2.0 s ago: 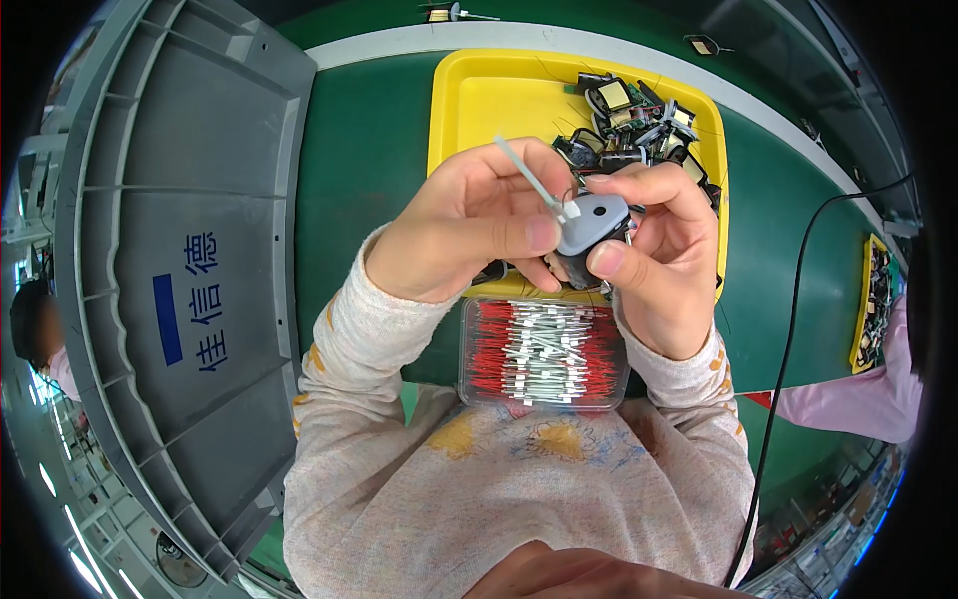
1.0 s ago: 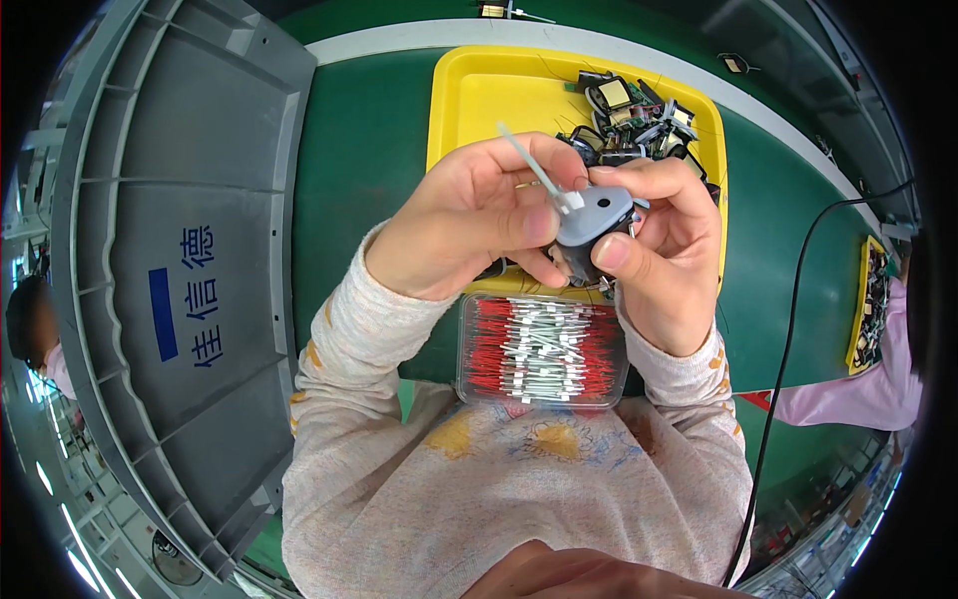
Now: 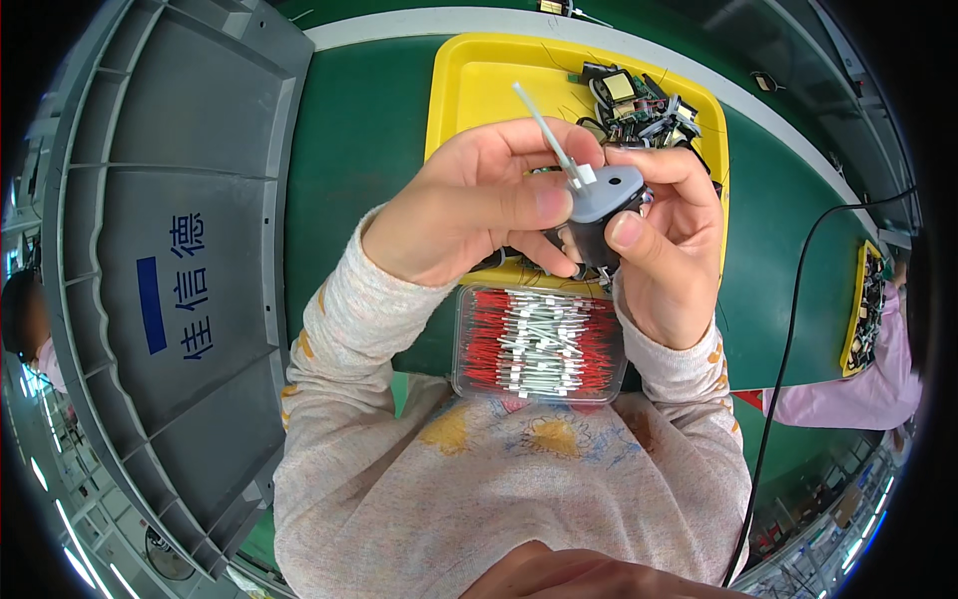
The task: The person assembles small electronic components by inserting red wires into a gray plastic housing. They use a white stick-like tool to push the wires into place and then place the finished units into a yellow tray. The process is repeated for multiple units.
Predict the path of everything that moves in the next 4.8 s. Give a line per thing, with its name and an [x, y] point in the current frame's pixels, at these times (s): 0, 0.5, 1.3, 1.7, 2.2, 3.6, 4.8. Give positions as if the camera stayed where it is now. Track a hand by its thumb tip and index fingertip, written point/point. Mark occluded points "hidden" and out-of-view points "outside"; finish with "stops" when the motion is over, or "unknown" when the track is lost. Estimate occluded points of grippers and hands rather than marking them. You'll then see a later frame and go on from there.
black and gray housing with white stick: [605, 210] [601, 198] [615, 123] [623, 137] [629, 150] [617, 125] hidden
left hand: [561, 188]/[595, 154] [562, 169]/[590, 152] [592, 145]/[575, 102] [584, 161]/[563, 97] [582, 180]/[562, 109] [586, 149]/[566, 87] [593, 98]/[624, 84]
right hand: [607, 227]/[628, 157] [622, 213]/[614, 153] [606, 156]/[628, 100] [651, 171]/[649, 124] [649, 202]/[661, 136] [642, 162]/[647, 105] [793, 296]/[806, 235]

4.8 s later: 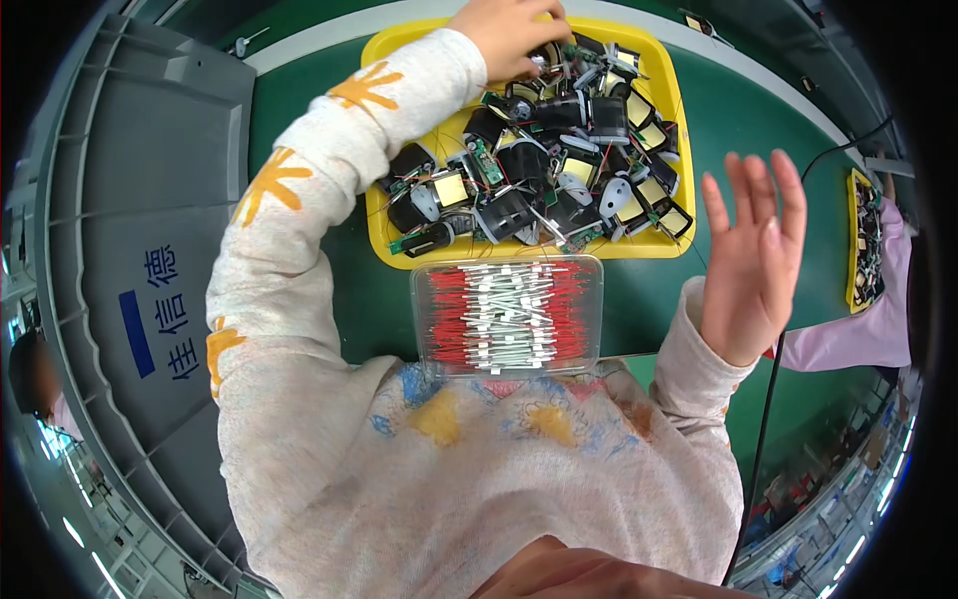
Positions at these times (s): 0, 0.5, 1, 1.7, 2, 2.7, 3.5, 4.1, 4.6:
black housing with gray oval cap: [542, 58] [466, 44] [421, 84] [491, 108] [475, 95] [473, 124] [453, 129] [487, 180] [483, 175]
white stick with red wires: hidden hidden hidden [554, 127] [568, 119] [680, 104] [624, 138] [624, 229] [608, 226]
left hand: [528, 63]/[556, 42] [470, 44]/[461, 18] [416, 86]/[423, 60] [466, 134]/[486, 75] [461, 131]/[466, 62] [448, 137]/[408, 87] [492, 171]/[454, 119] [512, 210]/[488, 127] [500, 178]/[466, 132]
right hand: [770, 222]/[774, 154] [496, 336]/[483, 322] [487, 364]/[480, 348] [574, 123]/[554, 98] [595, 112]/[573, 82] [688, 115]/[641, 62] [648, 142]/[602, 98] [587, 248]/[654, 212] [582, 231]/[634, 201]

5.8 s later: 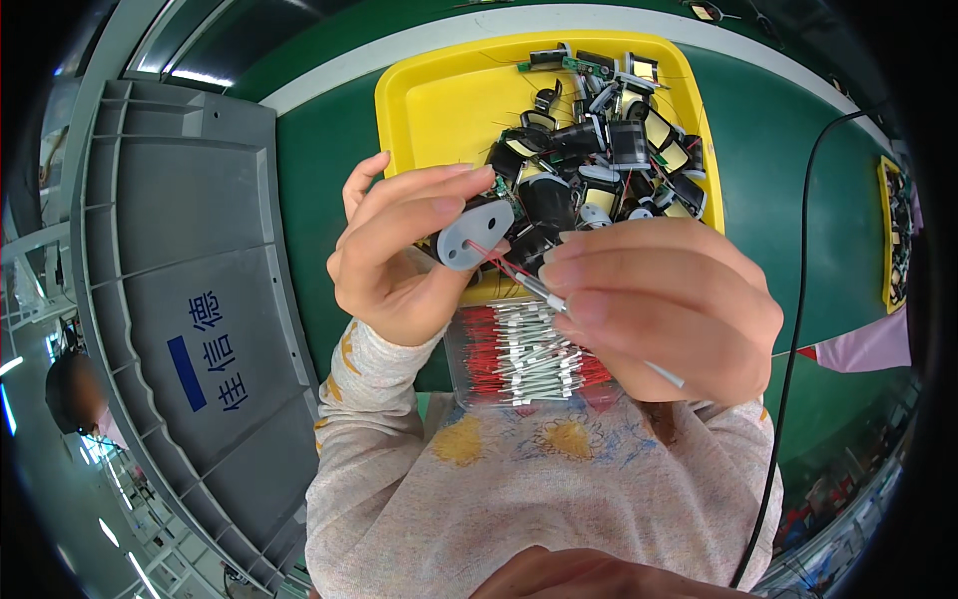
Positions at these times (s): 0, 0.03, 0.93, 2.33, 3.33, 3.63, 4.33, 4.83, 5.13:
black housing with gray oval cap: [473, 234] [472, 235] [474, 247] [470, 242] [467, 246] [465, 248] [465, 248] [467, 257] [459, 255]
white stick with red wires: [563, 305] [562, 307] [557, 316] [563, 299] [562, 306] [549, 320] [564, 291] [573, 305] [558, 315]
left hand: [486, 227]/[448, 206] [486, 228]/[449, 207] [500, 246]/[451, 213] [487, 238]/[449, 209] [489, 240]/[445, 211] [489, 240]/[443, 211] [495, 248]/[440, 211] [501, 257]/[441, 221] [496, 258]/[430, 222]
right hand: [552, 308]/[598, 298] [551, 309]/[596, 299] [558, 318]/[593, 315] [571, 308]/[594, 286] [577, 307]/[608, 290] [565, 333]/[589, 317] [579, 305]/[601, 294] [566, 319]/[605, 302] [569, 333]/[597, 311]

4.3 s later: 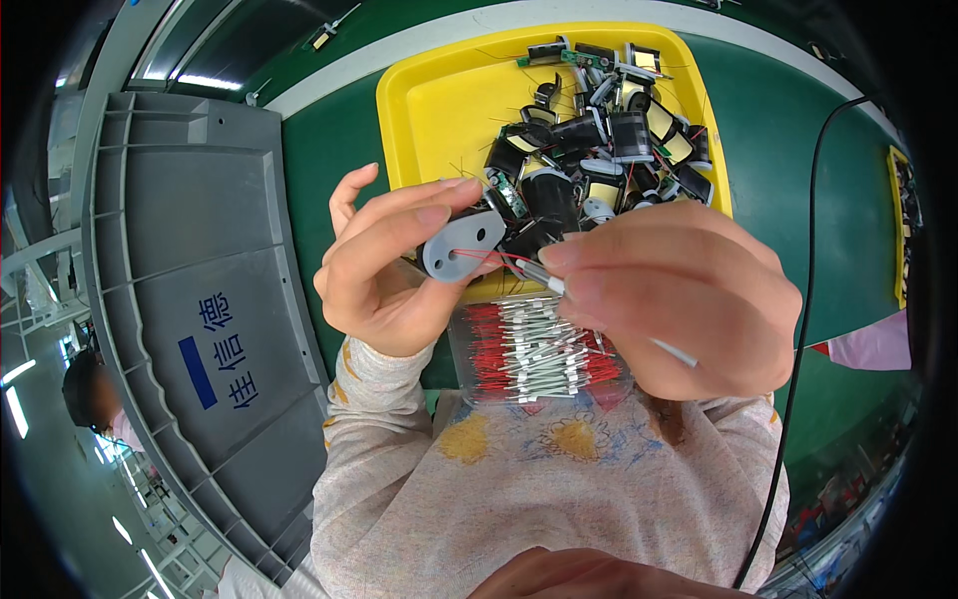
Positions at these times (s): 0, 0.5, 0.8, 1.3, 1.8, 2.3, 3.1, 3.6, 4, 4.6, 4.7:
black housing with gray oval cap: [461, 244] [463, 253] [455, 251] [455, 247] [461, 245] [462, 258] [459, 262] [458, 263] [463, 267] [470, 264] [471, 264]
white stick with red wires: [558, 286] [565, 299] [549, 310] [546, 315] [547, 314] [560, 318] [556, 334] [550, 343] [558, 337] [576, 325] [574, 327]
left hand: [493, 244]/[434, 208] [499, 253]/[435, 218] [494, 253]/[424, 219] [475, 243]/[412, 215] [474, 239]/[421, 214] [500, 256]/[436, 226] [480, 250]/[422, 232] [483, 252]/[421, 229] [489, 267]/[422, 227] [507, 269]/[446, 230] [509, 271]/[448, 232]
right hand: [576, 300]/[593, 288] [561, 314]/[595, 296] [563, 329]/[586, 306] [568, 356]/[588, 316] [571, 326]/[589, 305] [566, 319]/[591, 304] [565, 336]/[595, 319] [564, 344]/[584, 345] [550, 328]/[604, 325] [569, 333]/[608, 301] [562, 329]/[605, 303]

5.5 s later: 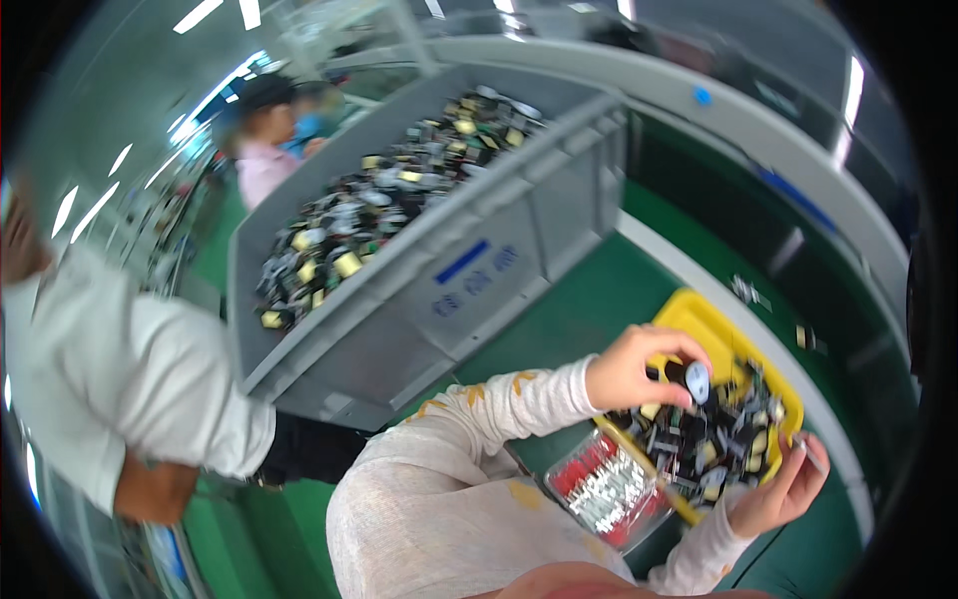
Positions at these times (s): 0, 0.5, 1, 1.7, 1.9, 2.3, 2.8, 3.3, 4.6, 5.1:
black housing with gray oval cap: [690, 380] [473, 484] [420, 598] [720, 441] [723, 437] [714, 435] [710, 425] [712, 405] stops
white stick with red wires: [802, 446] [826, 444] [819, 504] [781, 431] [776, 425] [761, 424] [758, 422] [743, 448] [732, 435] [726, 437]
left hand: [684, 407]/[703, 368] [447, 515]/[508, 485] outside [702, 468]/[729, 451] [705, 463]/[731, 448] [696, 449]/[725, 442] [691, 433]/[722, 428] [704, 423]/[722, 381] stops
right hand: [801, 451]/[808, 440] [827, 448]/[828, 430] [821, 511]/[826, 498] [778, 429]/[781, 424] [770, 425]/[774, 421] [753, 427]/[764, 417] [755, 428]/[766, 414] [729, 448]/[759, 444] [727, 446]/[745, 442] [723, 449]/[739, 442]

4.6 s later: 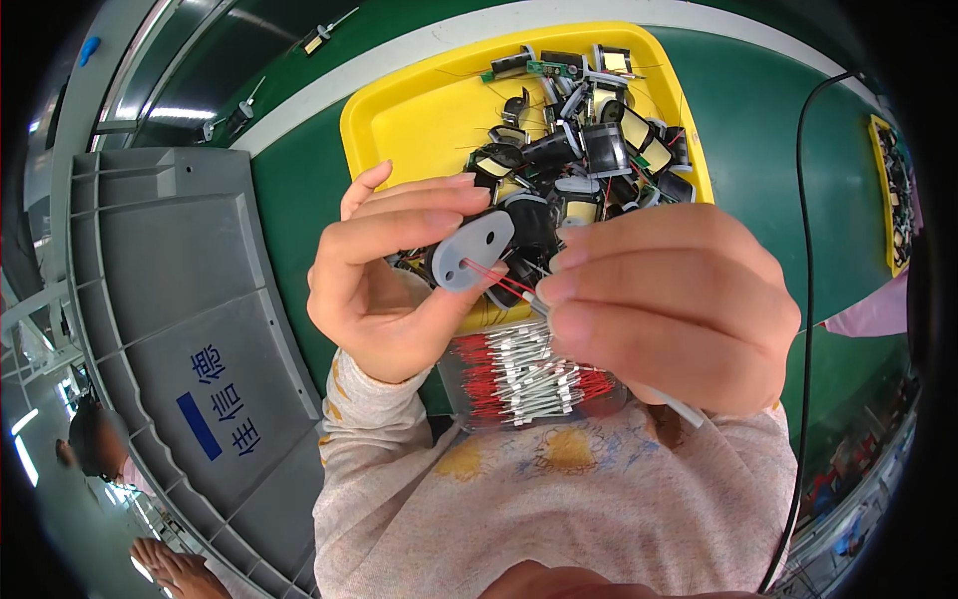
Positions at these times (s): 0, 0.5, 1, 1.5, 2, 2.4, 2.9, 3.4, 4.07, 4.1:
black housing with gray oval cap: [470, 249] [471, 255] [470, 264] [461, 265] [462, 259] [465, 263] [472, 268] [477, 279] hidden hidden
white stick with red wires: [548, 311] [542, 318] [558, 321] [548, 324] [538, 335] [550, 320] [576, 319] [583, 338] [578, 359] [577, 359]
left hand: [490, 254]/[431, 217] [490, 256]/[438, 224] [497, 273]/[428, 228] [495, 274]/[425, 232] [488, 261]/[425, 229] [489, 267]/[425, 226] [502, 280]/[434, 230] [502, 284]/[439, 243] unknown
right hand: [563, 327]/[588, 307] [564, 321]/[576, 314] [572, 326]/[594, 308] [563, 336]/[584, 324] [550, 369]/[565, 333] [554, 333]/[588, 321] [550, 321]/[601, 292] [568, 341]/[605, 306] [562, 367]/[610, 344] [562, 368]/[612, 342]

